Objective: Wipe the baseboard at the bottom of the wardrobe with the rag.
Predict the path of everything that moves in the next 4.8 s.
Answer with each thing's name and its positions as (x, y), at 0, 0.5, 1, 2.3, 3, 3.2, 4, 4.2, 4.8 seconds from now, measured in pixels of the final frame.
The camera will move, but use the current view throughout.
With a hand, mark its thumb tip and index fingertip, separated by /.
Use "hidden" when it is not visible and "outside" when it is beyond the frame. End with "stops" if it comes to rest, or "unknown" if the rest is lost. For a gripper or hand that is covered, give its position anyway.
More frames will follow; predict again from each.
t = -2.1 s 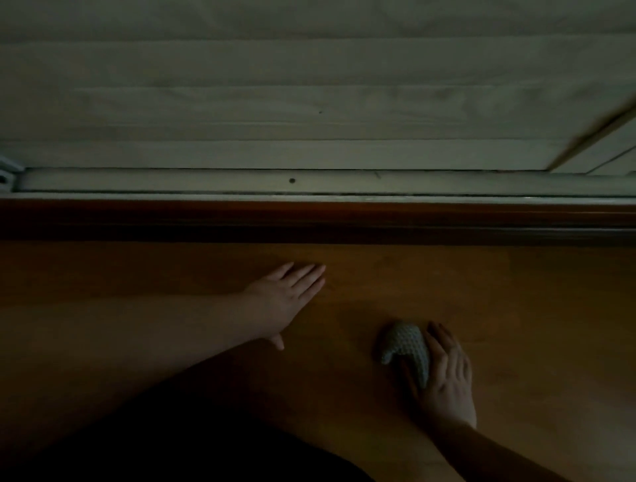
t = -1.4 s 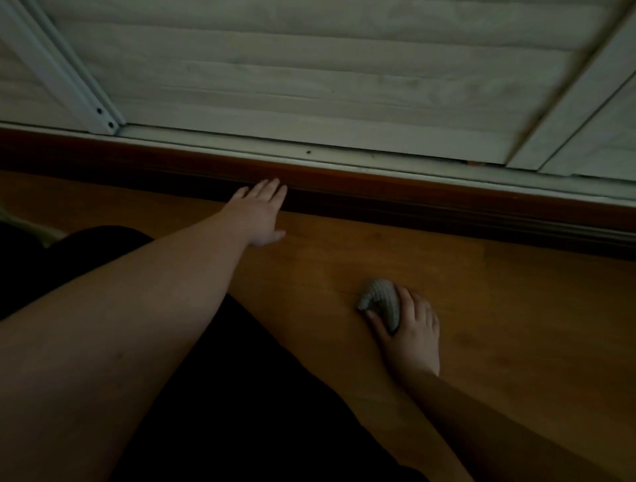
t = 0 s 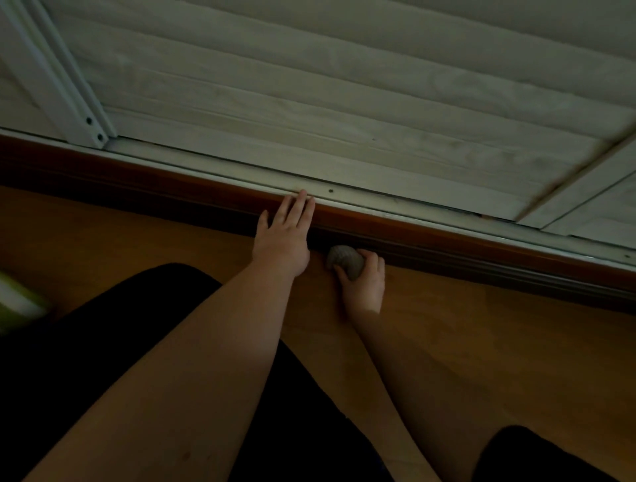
gray knitted rag: (346, 259) (433, 277) (347, 258) (370, 243) (403, 244) (447, 254) (386, 272) (342, 267) (465, 284)
left hand: (305, 245)/(309, 194) (314, 253)/(309, 196) (309, 249)/(309, 196) (314, 246)/(312, 194) (320, 237)/(313, 195) (321, 236)/(312, 195) (313, 232)/(317, 197) (313, 236)/(317, 201) (331, 256)/(334, 213)
right hand: (338, 265)/(359, 251) (426, 286)/(446, 270) (339, 265)/(356, 246) (362, 249)/(379, 229) (397, 249)/(411, 234) (440, 259)/(455, 248) (380, 280)/(395, 263) (338, 273)/(352, 256) (462, 290)/(476, 276)

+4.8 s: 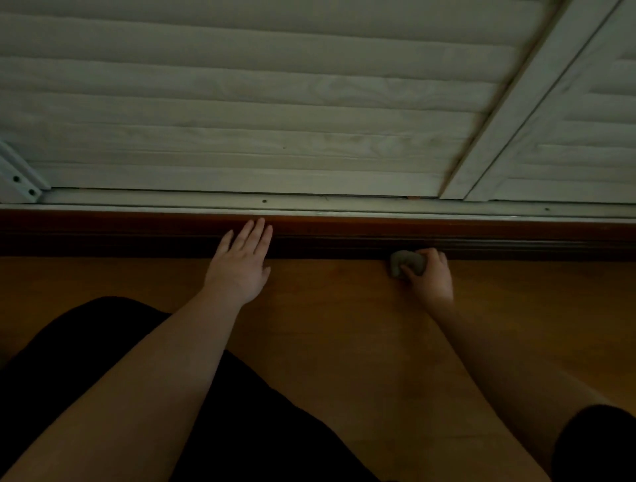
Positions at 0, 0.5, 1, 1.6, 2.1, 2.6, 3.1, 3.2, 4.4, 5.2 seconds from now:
gray knitted rag: (408, 262) (458, 296) (502, 352) (489, 353) (491, 352) (489, 352) (438, 272) (426, 266) (405, 252) (515, 255)
left hand: (272, 261)/(268, 221) (301, 298)/(318, 265) (391, 317)/(403, 272) (411, 357)/(417, 291) (403, 342)/(419, 287) (429, 361)/(416, 298) (427, 351)/(391, 280) (427, 350)/(390, 281) (400, 349)/(363, 286) (407, 336)/(377, 278)
right hand: (406, 268)/(417, 254) (452, 305)/(468, 279) (496, 361)/(513, 339) (488, 366)/(503, 343) (496, 361)/(501, 341) (481, 367)/(496, 340) (432, 282)/(444, 263) (422, 274)/(436, 261) (402, 257)/(416, 244) (509, 263)/(525, 252)

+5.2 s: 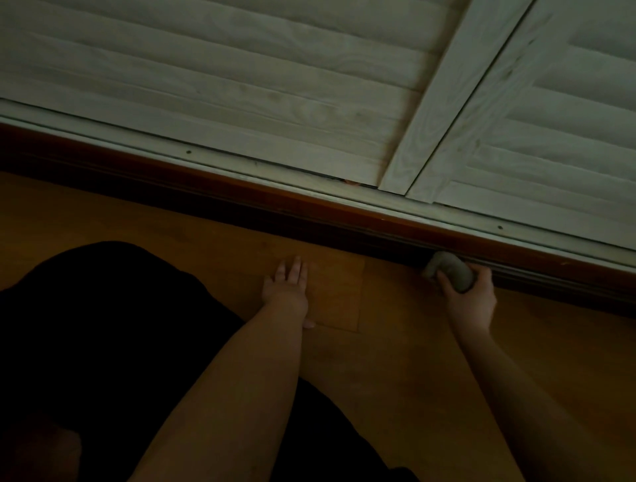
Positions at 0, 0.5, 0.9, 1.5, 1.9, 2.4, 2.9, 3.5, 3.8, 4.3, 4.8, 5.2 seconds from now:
gray knitted rag: (449, 269) (338, 228) (356, 231) (467, 257) (506, 277) (534, 398) (530, 437) (532, 439) (535, 438) (537, 436) (533, 440) (538, 438)
left hand: (311, 327)/(301, 261) (319, 302)/(301, 259) (315, 289)/(304, 261) (327, 299)/(317, 268) (347, 306)/(346, 268) (475, 285)/(500, 238) (477, 256)/(515, 231) (483, 251)/(510, 241) (484, 254)/(512, 243) stops
right hand: (439, 276)/(462, 268) (331, 234)/(348, 221) (350, 234)/(367, 223) (459, 262)/(481, 253) (495, 282)/(521, 276) (524, 403)/(547, 385) (520, 440)/(547, 431) (531, 438)/(549, 434) (534, 432)/(550, 436) (539, 435)/(554, 436) (531, 436)/(551, 438) (540, 432)/(552, 435)

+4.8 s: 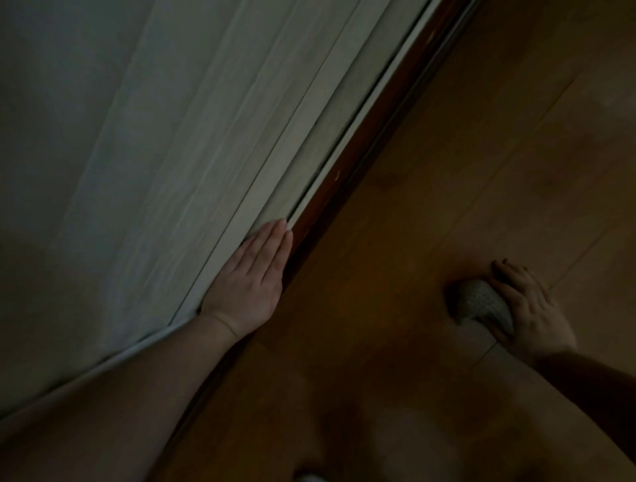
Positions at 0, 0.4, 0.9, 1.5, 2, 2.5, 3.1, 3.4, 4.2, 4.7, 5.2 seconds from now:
gray knitted rag: (483, 303) (483, 303) (334, 302) (401, 154) (428, 116) (316, 270) (308, 281) (374, 174) (478, 183) (451, 143) (475, 133)
left hand: (282, 270)/(285, 229) (283, 268)/(284, 226) (282, 268)/(284, 226) (282, 268)/(284, 225) (281, 268)/(284, 225) (282, 269)/(285, 226) (281, 266)/(284, 224) (280, 265)/(285, 225) (342, 213)/(346, 161) (405, 78)/(419, 15) (403, 80)/(418, 21)
right hand: (477, 309)/(496, 272) (478, 309)/(493, 271) (336, 314)/(339, 285) (403, 165)/(408, 132) (421, 135)/(447, 93) (310, 289)/(318, 254) (306, 291)/(301, 261) (373, 183)/(373, 153) (462, 193)/(488, 162) (437, 153)/(463, 121) (461, 146)/(481, 101)

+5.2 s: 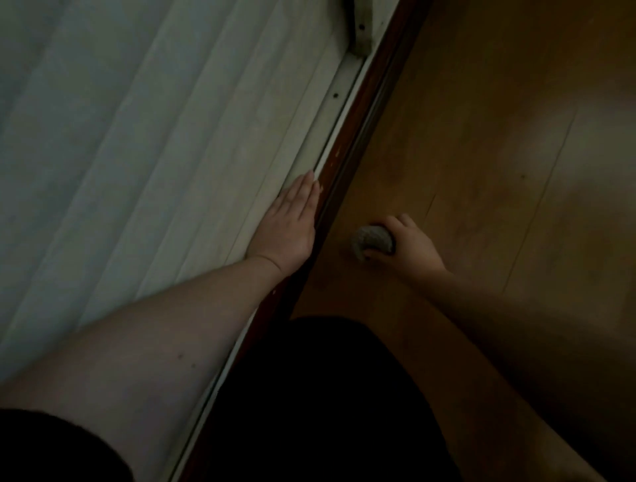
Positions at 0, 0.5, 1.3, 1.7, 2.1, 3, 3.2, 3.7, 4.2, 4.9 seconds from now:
gray knitted rag: (373, 241) (355, 244) (392, 116) (393, 127) (338, 233) (391, 117) (374, 165) (336, 210) (400, 74) (414, 121)
left hand: (310, 216)/(311, 181) (311, 218)/(312, 179) (312, 217)/(312, 181) (312, 216)/(312, 181) (311, 213)/(312, 180) (311, 215)/(312, 181) (311, 216)/(313, 183) (311, 217)/(313, 184) (310, 218)/(312, 183) (337, 196)/(331, 163)
right hand: (365, 252)/(372, 219) (346, 252)/(356, 227) (393, 123)/(401, 103) (389, 136)/(403, 115) (335, 241)/(337, 217) (391, 123)/(397, 103) (372, 173)/(377, 149) (335, 216)/(336, 190) (399, 82)/(407, 62) (408, 125)/(420, 110)

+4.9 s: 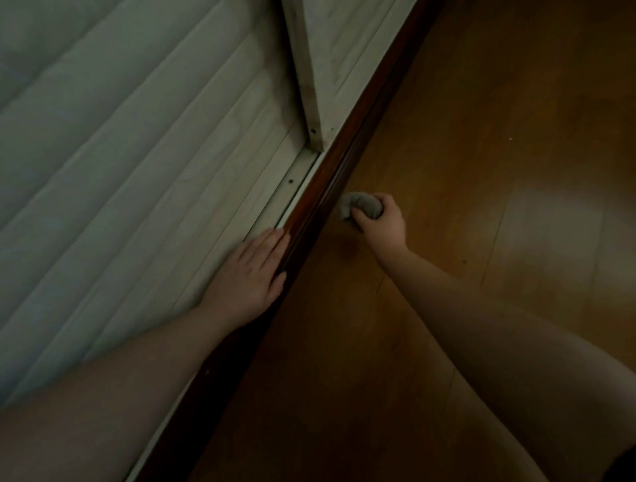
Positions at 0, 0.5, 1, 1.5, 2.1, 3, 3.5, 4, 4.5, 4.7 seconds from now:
gray knitted rag: (361, 206) (374, 215) (395, 174) (374, 162) (349, 188) (398, 96) (350, 198) (364, 139) (390, 90) (366, 144)
left hand: (283, 272)/(281, 239) (336, 199)/(337, 166) (336, 199)/(329, 165) (331, 188)/(330, 168) (328, 195)/(325, 161) stops
right hand: (354, 209)/(367, 197) (367, 216)/(378, 204) (388, 178)/(399, 163) (368, 173)/(375, 155) (348, 198)/(354, 179) (403, 102)/(404, 86) (346, 203)/(351, 187) (361, 137)/(364, 130) (389, 91)/(398, 85) (363, 148)/(368, 135)

